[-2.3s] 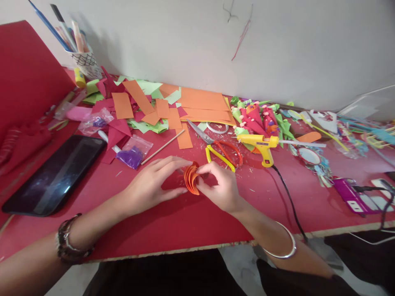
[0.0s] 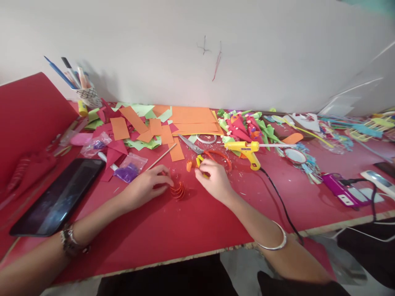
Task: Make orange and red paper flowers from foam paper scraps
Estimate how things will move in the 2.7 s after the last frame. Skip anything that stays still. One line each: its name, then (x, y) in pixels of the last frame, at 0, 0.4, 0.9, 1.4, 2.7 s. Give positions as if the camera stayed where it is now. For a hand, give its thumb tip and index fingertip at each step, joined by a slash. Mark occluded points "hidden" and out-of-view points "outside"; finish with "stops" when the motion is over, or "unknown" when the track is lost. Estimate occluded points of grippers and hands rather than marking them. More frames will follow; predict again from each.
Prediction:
stack of curled orange petals: (177, 190) (176, 191) (177, 190) (177, 188) (181, 179)
left hand: (166, 184)/(173, 188) (170, 184)/(176, 187) (170, 192)/(173, 187) (174, 188)/(172, 183) (173, 186)/(174, 185)
right hand: (197, 169)/(205, 181) (187, 182)/(196, 188) (205, 164)/(216, 174) (243, 177)/(259, 187) (228, 178)/(232, 187)

